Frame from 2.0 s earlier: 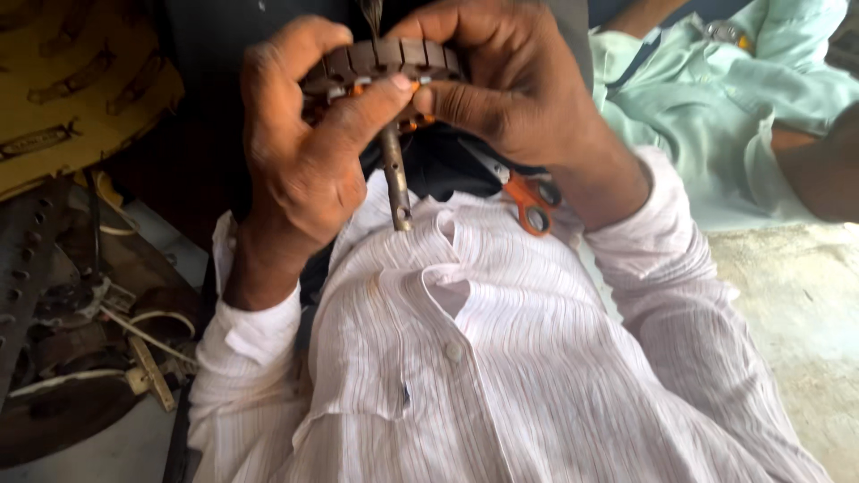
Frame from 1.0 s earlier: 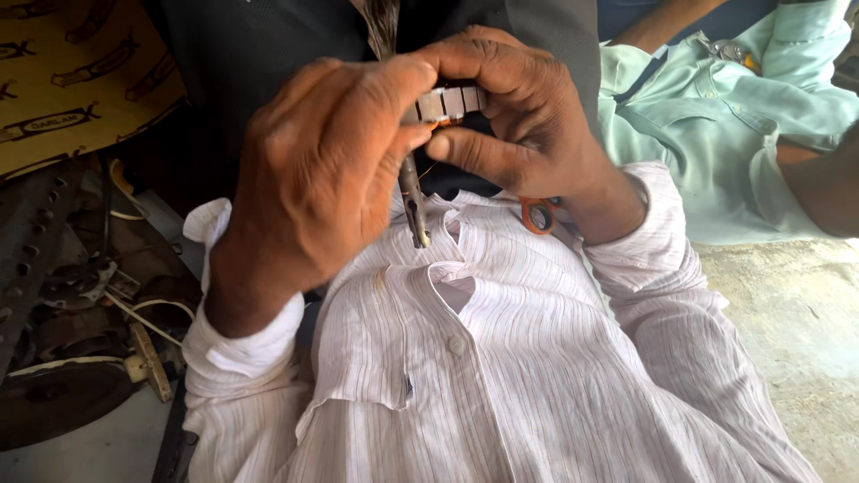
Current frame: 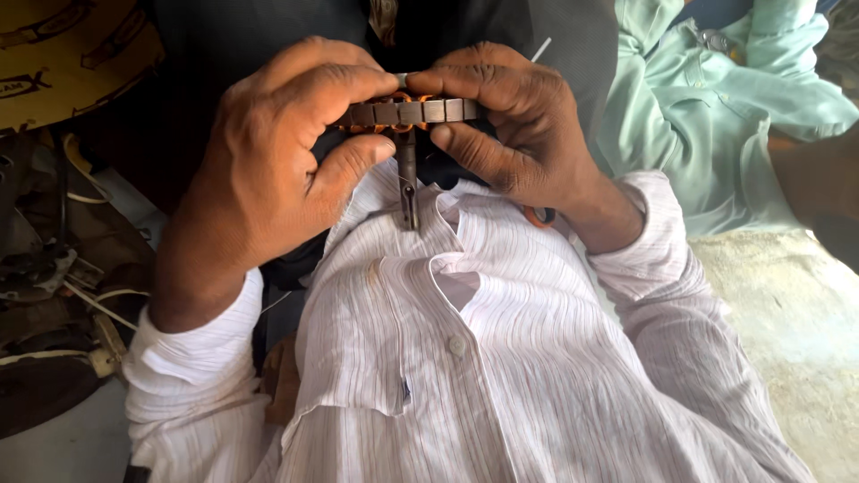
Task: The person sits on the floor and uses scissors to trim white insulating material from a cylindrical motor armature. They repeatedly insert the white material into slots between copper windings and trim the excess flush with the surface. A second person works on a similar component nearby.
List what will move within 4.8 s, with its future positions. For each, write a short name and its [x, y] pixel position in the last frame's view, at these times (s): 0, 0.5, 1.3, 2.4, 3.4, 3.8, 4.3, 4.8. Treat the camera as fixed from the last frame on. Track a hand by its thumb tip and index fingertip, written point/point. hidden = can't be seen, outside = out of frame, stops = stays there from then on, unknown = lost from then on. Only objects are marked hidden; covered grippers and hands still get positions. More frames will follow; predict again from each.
motor armature with copper windings and shaft: [404, 115] [417, 104] [403, 83] [405, 107] [415, 143] [428, 105] stops
orange-handled scissors: [538, 215] [538, 215] [538, 215] [538, 215] [538, 215] [515, 177] [530, 191] [573, 152]
left hand: [395, 140]/[382, 85] [414, 113]/[387, 88] [400, 106]/[426, 87] outside unknown
right hand: [437, 135]/[423, 91] [421, 122]/[423, 76] [424, 103]/[426, 61] [444, 126]/[426, 83] [446, 170]/[465, 85] [516, 205]/[515, 188] [540, 254]/[532, 192] [582, 234]/[596, 136]

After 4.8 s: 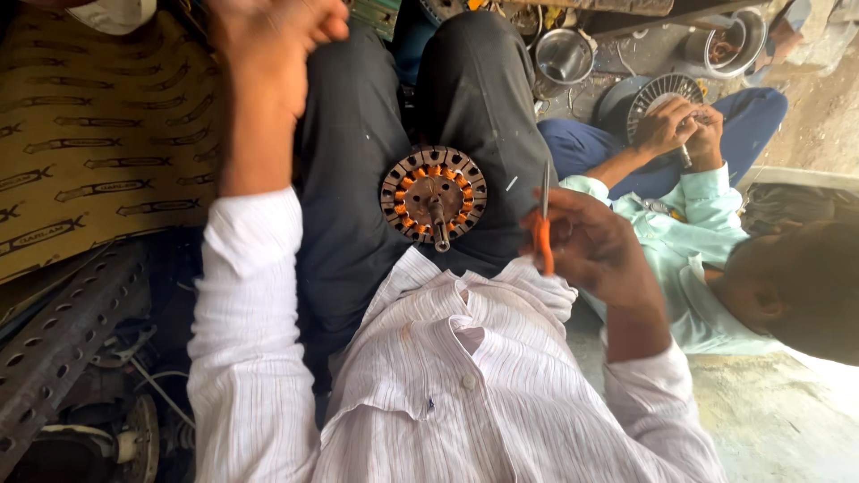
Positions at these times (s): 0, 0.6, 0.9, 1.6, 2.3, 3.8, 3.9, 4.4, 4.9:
orange-handled scissors: [544, 228] [466, 189] [468, 190] [512, 220] hidden [539, 266] stops
small white insulation piece: hidden [458, 128] [459, 127] [435, 131] [486, 211] [470, 191] [468, 191] [456, 160] [437, 176]
right hand: [549, 265]/[544, 197] [467, 223]/[469, 155] [471, 226]/[473, 158] [517, 245]/[524, 207] [494, 221]/[495, 206] [475, 208]/[481, 187] [475, 208]/[478, 187] [475, 198]/[482, 160] [439, 206]/[449, 154]

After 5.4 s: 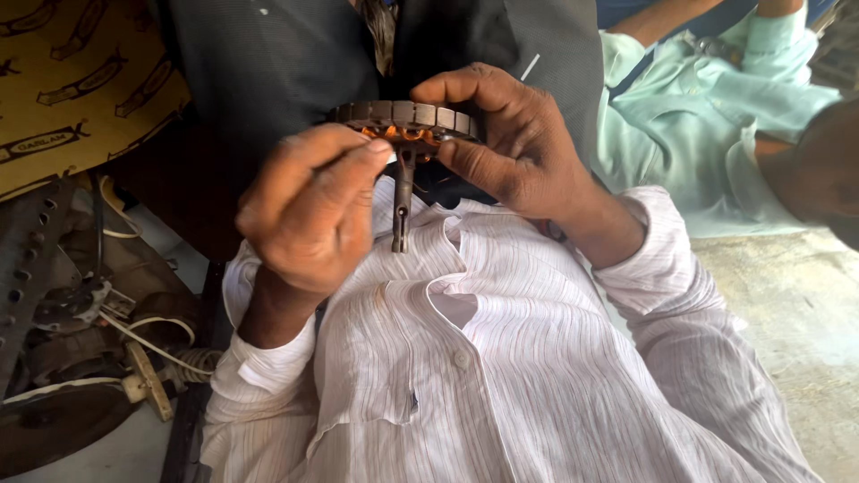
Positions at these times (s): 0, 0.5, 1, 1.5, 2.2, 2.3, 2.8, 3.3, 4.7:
motor armature with copper windings and shaft: [403, 127] [411, 118] [424, 109] [427, 108] [433, 103] [433, 103] [434, 100] [440, 122] [424, 123]
small white insulation piece: [388, 154] [419, 135] [435, 121] [435, 117] [439, 112] [441, 112] [441, 120] [441, 127] [436, 125]
left hand: [380, 151]/[381, 143] [424, 144]/[421, 141] [434, 122]/[434, 120] [434, 120]/[436, 117] [436, 113]/[438, 115] [443, 113]/[443, 112] [450, 127]/[451, 117] [446, 128]/[417, 96] [395, 140]/[411, 126]
right hand: [443, 152]/[429, 105] [433, 142]/[430, 107] [432, 138]/[436, 98] [430, 131]/[439, 97] [432, 128]/[440, 96] [432, 128]/[443, 96] [445, 127]/[444, 98] [447, 145]/[447, 104] [420, 144]/[419, 95]

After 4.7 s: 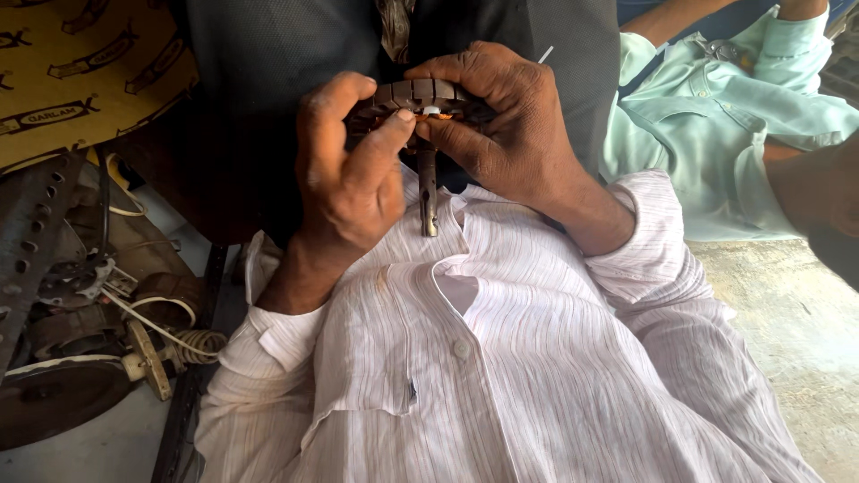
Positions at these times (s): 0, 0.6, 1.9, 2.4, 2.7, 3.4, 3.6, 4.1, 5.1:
motor armature with copper windings and shaft: [419, 107] [426, 160] [420, 127] [437, 120] [448, 137] [501, 152] [455, 121] [571, 163] [563, 142]
small white insulation piece: [431, 110] hidden [421, 127] hidden hidden hidden hidden hidden hidden
left hand: [389, 124]/[406, 109] [418, 233]/[414, 186] [378, 132]/[367, 108] [396, 118]/[403, 120] [396, 135]/[403, 120] [452, 158]/[457, 109] [388, 123]/[394, 64] [509, 153]/[539, 114] [522, 134]/[523, 96]
right hand: [414, 129]/[414, 78] [455, 212]/[450, 152] [415, 152]/[414, 106] [417, 144]/[408, 84] [432, 155]/[418, 109] [488, 161]/[478, 110] [479, 153]/[468, 91] [555, 187]/[575, 146] [553, 162]/[567, 115]

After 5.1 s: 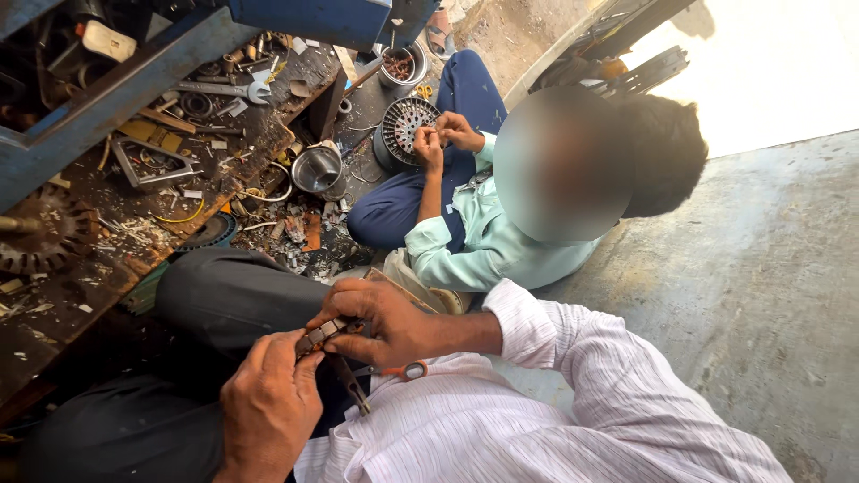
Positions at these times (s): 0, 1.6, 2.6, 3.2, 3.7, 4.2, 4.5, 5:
motor armature with copper windings and shaft: [326, 338] [328, 358] [201, 407] [189, 390] stops
orange-handled scissors: [400, 370] [400, 370] [400, 370] [369, 383] [339, 397] [300, 419] [293, 424] [297, 428]
small white insulation piece: hidden hidden [146, 482] [205, 482] [225, 448] [248, 410] [249, 412] [254, 418]
right hand: [333, 350]/[313, 328] [361, 355]/[343, 331] [202, 395]/[164, 367] [397, 393]/[376, 382] [373, 397]/[333, 378] [344, 432]/[292, 396] [336, 436]/[287, 401] [335, 438]/[287, 407]

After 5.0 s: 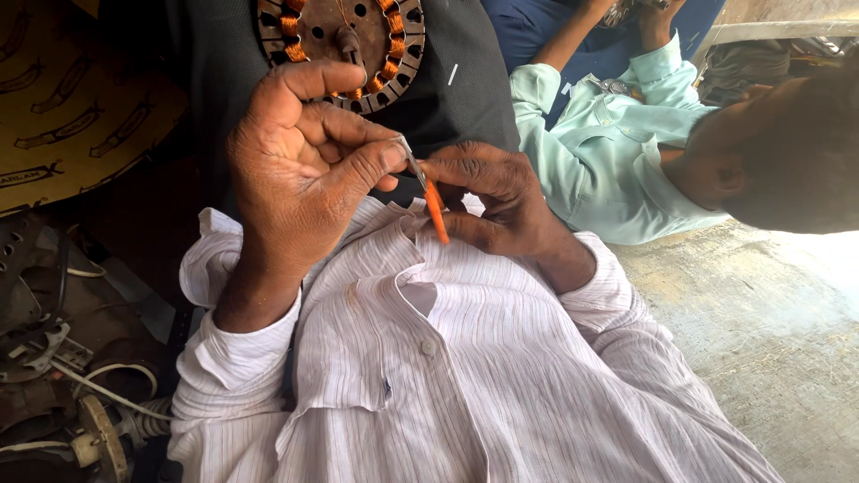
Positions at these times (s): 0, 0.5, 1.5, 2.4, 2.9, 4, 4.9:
motor armature with copper windings and shaft: [341, 35] [341, 35] [341, 35] [341, 35] [341, 35] [322, 88] [343, 83]
orange-handled scissors: [429, 196] [431, 195] [490, 205] stops
small white insulation piece: [400, 146] [400, 154] [399, 173] [367, 174] hidden hidden [305, 112]
left hand: [395, 136]/[354, 84] [391, 147]/[358, 95] [377, 174]/[382, 155] [342, 173]/[327, 141] [312, 161]/[289, 134] [409, 197]/[418, 191] [285, 106]/[278, 106]
right hand: [429, 234]/[419, 166] [439, 220]/[427, 164] [426, 191]/[422, 172] [389, 186]/[392, 170] [382, 178]/[381, 160] [333, 113]/[325, 30] [359, 108]/[354, 59]

